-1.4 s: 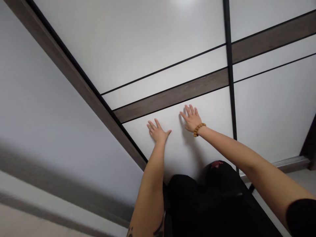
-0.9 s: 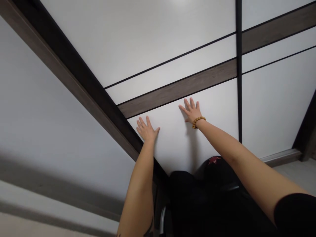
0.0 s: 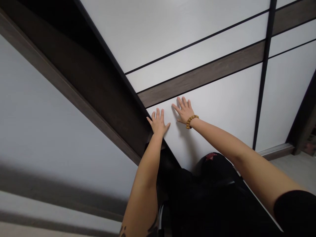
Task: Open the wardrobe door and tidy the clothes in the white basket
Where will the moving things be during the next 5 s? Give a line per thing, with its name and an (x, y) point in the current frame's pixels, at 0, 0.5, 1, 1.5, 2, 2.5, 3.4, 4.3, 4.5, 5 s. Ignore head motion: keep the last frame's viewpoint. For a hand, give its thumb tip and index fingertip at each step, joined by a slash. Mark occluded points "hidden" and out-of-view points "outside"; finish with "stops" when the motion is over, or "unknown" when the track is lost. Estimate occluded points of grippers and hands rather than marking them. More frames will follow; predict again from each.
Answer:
white sliding wardrobe door with brown stripe: (203, 75) (209, 74) (218, 70) (222, 69) (228, 66) (231, 63) (202, 95) stops
white perforated plastic basket: hidden (153, 141) (153, 141) (153, 141) (153, 141) (153, 141) (153, 141) (157, 122) (158, 121) (161, 118)
black rolled fabric bundle: hidden hidden (187, 182) (188, 186) (187, 191) (189, 192) (162, 129) (168, 124) (168, 122) (168, 118)
left hand: (168, 123)/(162, 109) (164, 129)/(158, 116) (181, 182)/(183, 176) (183, 186)/(182, 173) (180, 208)/(181, 185) (178, 206)/(182, 188) (159, 135)/(158, 126) (162, 127)/(156, 125) (162, 124)/(157, 122) (162, 119)/(158, 118)
right hand: (178, 120)/(172, 104) (183, 120)/(177, 103) (192, 118)/(190, 101) (184, 126)/(189, 109) (194, 123)/(196, 108) (201, 123)/(204, 111) (166, 131)/(166, 124) (166, 128)/(171, 119) (166, 124)/(171, 117) (167, 119)/(171, 114)

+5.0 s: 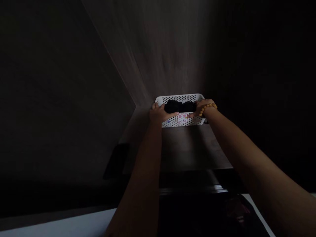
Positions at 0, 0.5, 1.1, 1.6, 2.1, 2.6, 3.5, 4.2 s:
left hand: (178, 112)/(164, 105) (177, 107)/(164, 100) (183, 135)/(174, 119) (190, 158)/(179, 141) (193, 159)/(180, 144) (241, 196)/(222, 158) unknown
right hand: (187, 116)/(196, 105) (184, 109)/(193, 101) (185, 109)/(194, 101) (183, 122)/(186, 103) unknown

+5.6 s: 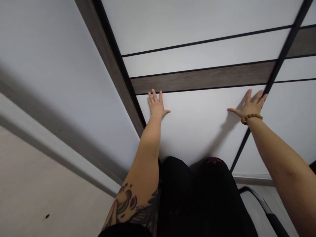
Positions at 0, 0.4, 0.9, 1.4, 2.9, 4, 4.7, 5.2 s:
white sliding wardrobe door with brown stripe: (203, 78) (196, 78) (188, 80) (188, 80) (192, 80) (206, 77) (203, 79) (199, 80)
left hand: (171, 111)/(159, 91) (170, 110)/(156, 90) (169, 107)/(154, 91) (164, 85)/(173, 103) (174, 107)/(162, 89) (153, 106)/(139, 94) (161, 106)/(156, 103) (163, 122)/(159, 116)
right hand: (226, 108)/(251, 90) (223, 107)/(247, 90) (221, 106)/(239, 94) (230, 88)/(222, 104) (213, 105)/(221, 83) (194, 106)/(200, 87) (158, 119)/(165, 101) (164, 115)/(170, 101)

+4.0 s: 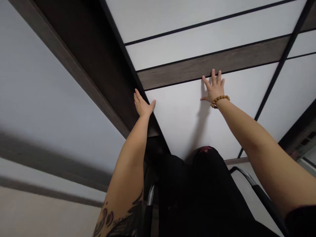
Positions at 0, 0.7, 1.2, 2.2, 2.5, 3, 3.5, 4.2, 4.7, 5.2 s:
white sliding wardrobe door with brown stripe: (213, 64) (214, 65) (212, 65) (221, 64) (221, 62) (209, 98) stops
white perforated plastic basket: hidden hidden (167, 107) (167, 107) (167, 107) (167, 107) (164, 105) (164, 108) (162, 116) (161, 121)
black rolled fabric bundle: hidden hidden (167, 104) (167, 104) (167, 104) (167, 104) (164, 103) (164, 107) (162, 115) (162, 119)
left hand: (155, 102)/(137, 90) (163, 101)/(156, 99) (167, 118)/(161, 113) (173, 167)/(176, 164) (173, 162)/(176, 160) (162, 139)/(165, 136) (155, 112)/(153, 107) (154, 113)/(152, 112) (151, 123)/(149, 121) (150, 129)/(148, 126)
right hand: (198, 97)/(203, 76) (162, 115)/(168, 95) (167, 111)/(173, 94) (188, 107)/(193, 91) (194, 104)/(201, 91) (179, 112)/(182, 103) (168, 108)/(170, 104) (169, 110)/(173, 108) (168, 119)/(173, 116) (168, 124)/(174, 121)

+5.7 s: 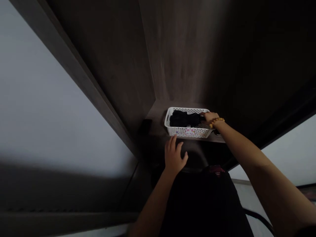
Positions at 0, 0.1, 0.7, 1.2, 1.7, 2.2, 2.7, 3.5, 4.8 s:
white sliding wardrobe door with brown stripe: (301, 138) (301, 138) (301, 138) outside hidden hidden hidden outside outside
black rolled fabric bundle: (188, 119) (188, 117) (210, 200) (231, 235) hidden hidden hidden hidden hidden
left hand: (183, 151)/(181, 142) (179, 156)/(176, 147) (193, 187)/(191, 178) outside/(214, 217) (234, 208)/(236, 189) (298, 140)/outside (266, 128)/(281, 111) (261, 136)/(285, 99) (244, 131)/(252, 92)
right hand: (202, 122)/(200, 115) (204, 120)/(202, 113) outside/(219, 218) (276, 139)/(305, 129) (265, 146)/(293, 130) (245, 149)/(260, 130) (263, 154)/(270, 132) (287, 132)/outside outside

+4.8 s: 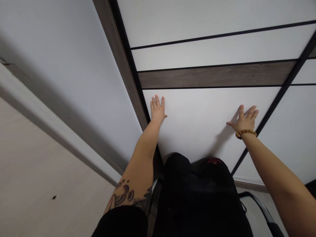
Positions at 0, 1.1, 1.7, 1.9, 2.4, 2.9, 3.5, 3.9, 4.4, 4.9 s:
white sliding wardrobe door with brown stripe: (215, 76) (205, 76) (205, 76) (205, 76) (200, 75) (207, 75) (210, 76) (214, 77) (212, 77) (187, 81)
left hand: (169, 115)/(162, 97) (168, 107)/(162, 92) (179, 100)/(174, 79) (176, 103)/(169, 81) (177, 104)/(168, 83) unknown
right hand: (222, 120)/(242, 106) (232, 115)/(245, 98) (238, 98)/(248, 78) (225, 100)/(239, 78) (213, 106)/(228, 79) (218, 105)/(233, 81) (214, 106)/(226, 86) (187, 114)/(194, 93) (190, 116)/(196, 98) (166, 124)/(174, 109)

